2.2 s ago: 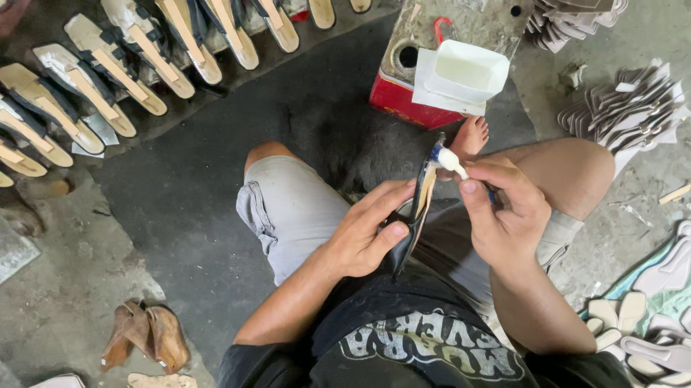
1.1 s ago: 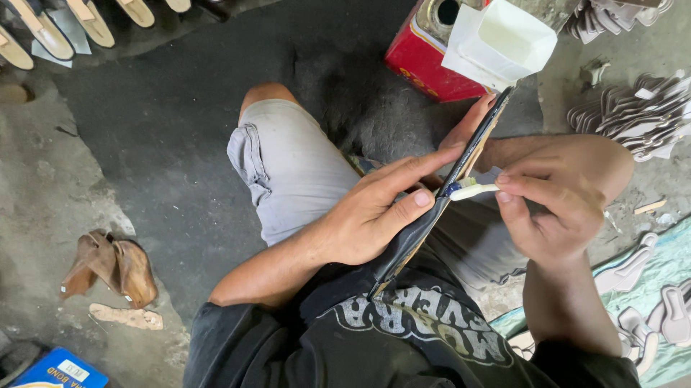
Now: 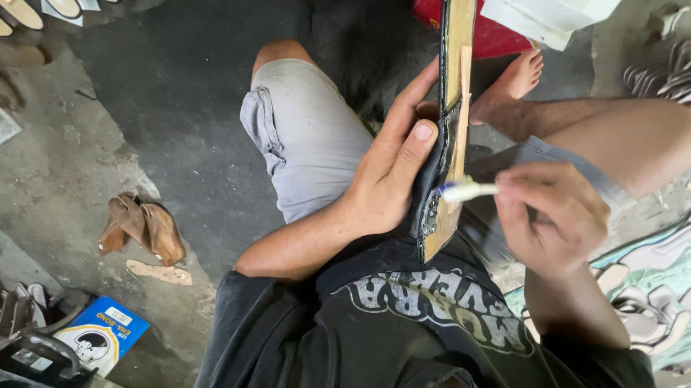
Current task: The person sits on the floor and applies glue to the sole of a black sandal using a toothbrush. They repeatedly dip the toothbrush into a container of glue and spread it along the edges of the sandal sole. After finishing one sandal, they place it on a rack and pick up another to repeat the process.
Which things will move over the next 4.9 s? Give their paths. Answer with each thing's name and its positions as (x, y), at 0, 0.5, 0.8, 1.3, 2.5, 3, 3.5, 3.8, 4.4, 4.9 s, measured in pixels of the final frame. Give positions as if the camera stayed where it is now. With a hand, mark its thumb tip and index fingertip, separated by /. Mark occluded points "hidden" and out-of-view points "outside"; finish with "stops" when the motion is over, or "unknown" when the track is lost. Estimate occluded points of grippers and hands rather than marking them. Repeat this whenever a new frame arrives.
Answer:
white and blue toothbrush: (497, 190) (481, 213) (482, 211) (518, 212) hidden hidden hidden (554, 98) outside (635, 27)
black sandal with tan sole: (448, 124) (454, 132) (454, 143) (427, 136) hidden hidden hidden hidden hidden hidden
black wide-strap sandal with tan sole: hidden hidden hidden hidden hidden hidden hidden (446, 16) (443, 91) (452, 61)
left hand: (426, 128)/(428, 73) (432, 134)/(436, 81) (436, 141)/(451, 96) (420, 110)/(453, 88) outside outside outside (421, 59)/outside (444, 127)/(414, 49) (461, 118)/(424, 45)
right hand: (493, 192)/(500, 187) (490, 208)/(486, 197) (495, 197)/(498, 193) (523, 215)/(530, 200) unknown

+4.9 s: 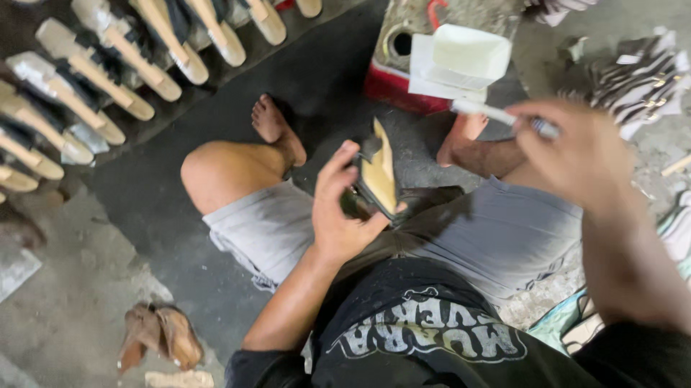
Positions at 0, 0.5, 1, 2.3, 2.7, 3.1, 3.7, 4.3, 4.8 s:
white and blue toothbrush: (505, 117) (431, 192) (426, 216) (439, 210) (443, 207) (448, 222) (412, 216) (507, 106) (499, 59)
black wide-strap sandal with tan sole: (378, 172) (372, 159) (375, 163) (404, 214) (408, 227) (404, 234) (373, 221) (373, 207) (389, 203)
left hand: (399, 206)/(352, 171) (392, 205)/(379, 202) (391, 206)/(370, 202) (413, 271)/(381, 184) (409, 277)/(387, 178) (398, 274)/(385, 173) (326, 182)/(354, 147) (321, 172)/(374, 163) (359, 189)/(351, 154)
right hand: (522, 125)/(517, 114) (439, 194)/(438, 186) (428, 212)/(430, 204) (441, 208)/(445, 201) (447, 204)/(450, 199) (450, 217)/(453, 211) (423, 204)/(419, 197) (502, 113)/(501, 108) (514, 62)/(510, 60)

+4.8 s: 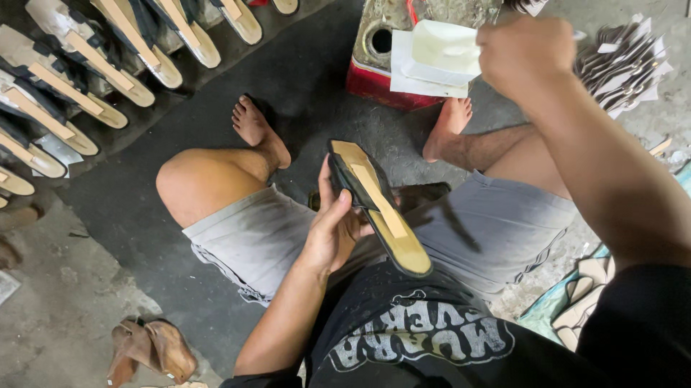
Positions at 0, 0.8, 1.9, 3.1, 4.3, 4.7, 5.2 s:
white and blue toothbrush: (477, 48) (418, 190) (430, 206) (438, 214) (503, 202) (478, 64) (493, 58)
black wide-strap sandal with tan sole: (376, 205) (386, 213) (395, 225) (354, 196) (403, 181) (354, 188) (342, 190)
left hand: (343, 194)/(334, 157) (374, 227)/(344, 153) (381, 234)/(355, 160) (359, 213)/(300, 160) (391, 212)/(348, 162) (375, 196)/(323, 152) (353, 196)/(316, 181)
right hand: (492, 51)/(489, 49) (420, 189)/(420, 182) (432, 203)/(432, 195) (442, 213)/(443, 208) (451, 184)/(473, 174) (474, 68)/(477, 58) (509, 64)/(507, 56)

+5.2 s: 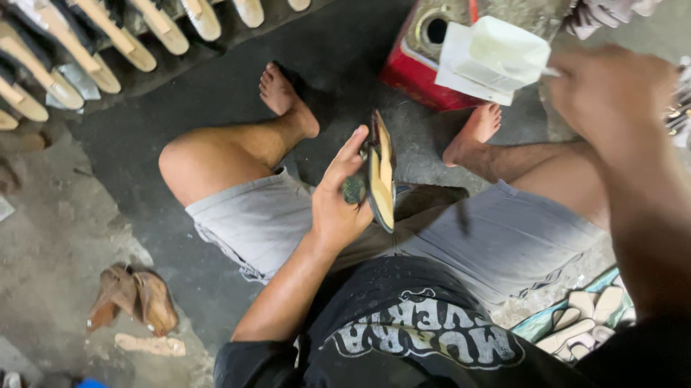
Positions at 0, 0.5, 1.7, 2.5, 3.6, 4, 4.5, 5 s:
white and blue toothbrush: (553, 72) (443, 222) (469, 163) (472, 166) (469, 186) (438, 209) (440, 229) (438, 215)
black wide-strap sandal with tan sole: (379, 172) (395, 186) (422, 185) (416, 205) (406, 206) (396, 178) (386, 169) (388, 169)
left hand: (386, 181)/(357, 158) (393, 191)/(378, 196) (408, 216)/(411, 172) (404, 225)/(413, 166) (398, 217)/(408, 163) (384, 196)/(381, 141) (368, 180)/(360, 132) (371, 185)/(367, 135)
right hand: (568, 82)/(567, 73) (450, 225)/(442, 210) (470, 173)/(475, 160) (476, 163)/(484, 156) (470, 183)/(478, 175) (439, 205)/(444, 200) (439, 227)/(443, 224) (445, 216)/(444, 208)

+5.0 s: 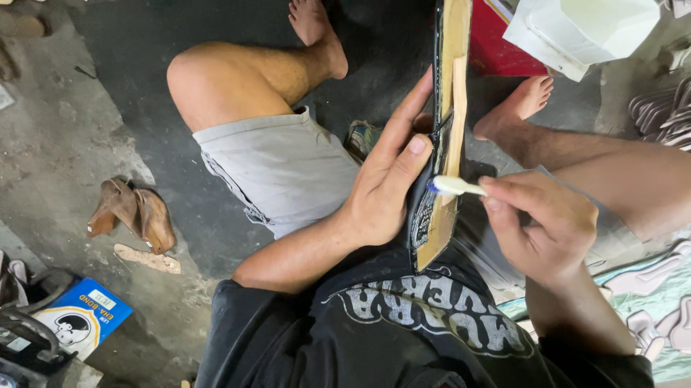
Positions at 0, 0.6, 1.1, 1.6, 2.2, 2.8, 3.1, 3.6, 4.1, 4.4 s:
white and blue toothbrush: (483, 192) (601, 108) (485, 201) hidden hidden outside (516, 162) (603, 29) (652, 98) (500, 174)
black wide-strap sandal with tan sole: (446, 129) (441, 176) (428, 188) outside outside hidden hidden hidden hidden hidden
black multi-strap sandal with tan sole: hidden hidden hidden hidden hidden outside (431, 104) (402, 169) (398, 131) (428, 109)
left hand: (423, 144)/(426, 84) (405, 137)/(447, 128) (435, 50)/(475, 98) outside outside (417, 62)/outside (364, 165)/outside (379, 154)/(385, 110) (419, 167)/(370, 83) (433, 169)/(406, 143)
right hand: (490, 195)/(492, 185) (545, 128)/(575, 108) (501, 182)/(502, 148) outside unknown

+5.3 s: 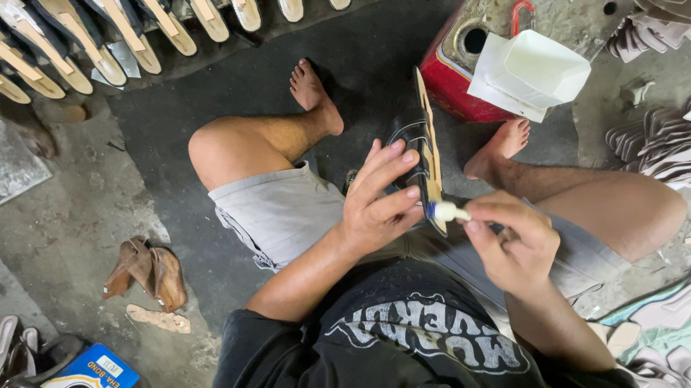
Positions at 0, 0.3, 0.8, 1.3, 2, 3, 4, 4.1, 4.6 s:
white and blue toothbrush: (470, 217) (468, 208) (480, 219) (483, 211) (493, 207) (493, 211) (468, 248) (487, 203) (575, 121)
black multi-strap sandal with tan sole: (428, 151) (437, 165) (448, 197) (450, 203) (457, 233) (430, 227) (430, 227) (435, 236) (410, 204)
left hand: (429, 201)/(415, 190) (437, 218)/(422, 191) (446, 249)/(427, 174) (445, 260)/(429, 172) (440, 276)/(440, 166) (414, 204)/(427, 153) (395, 188)/(421, 147) (403, 193)/(432, 156) (372, 157)/(406, 145)
right hand: (472, 214)/(475, 204) (474, 210)/(477, 201) (484, 215)/(489, 208) (486, 209)/(492, 203) (495, 204)/(503, 199) (501, 208)/(506, 201) (480, 229)/(483, 222) (491, 203)/(493, 193) (564, 132)/(565, 123)

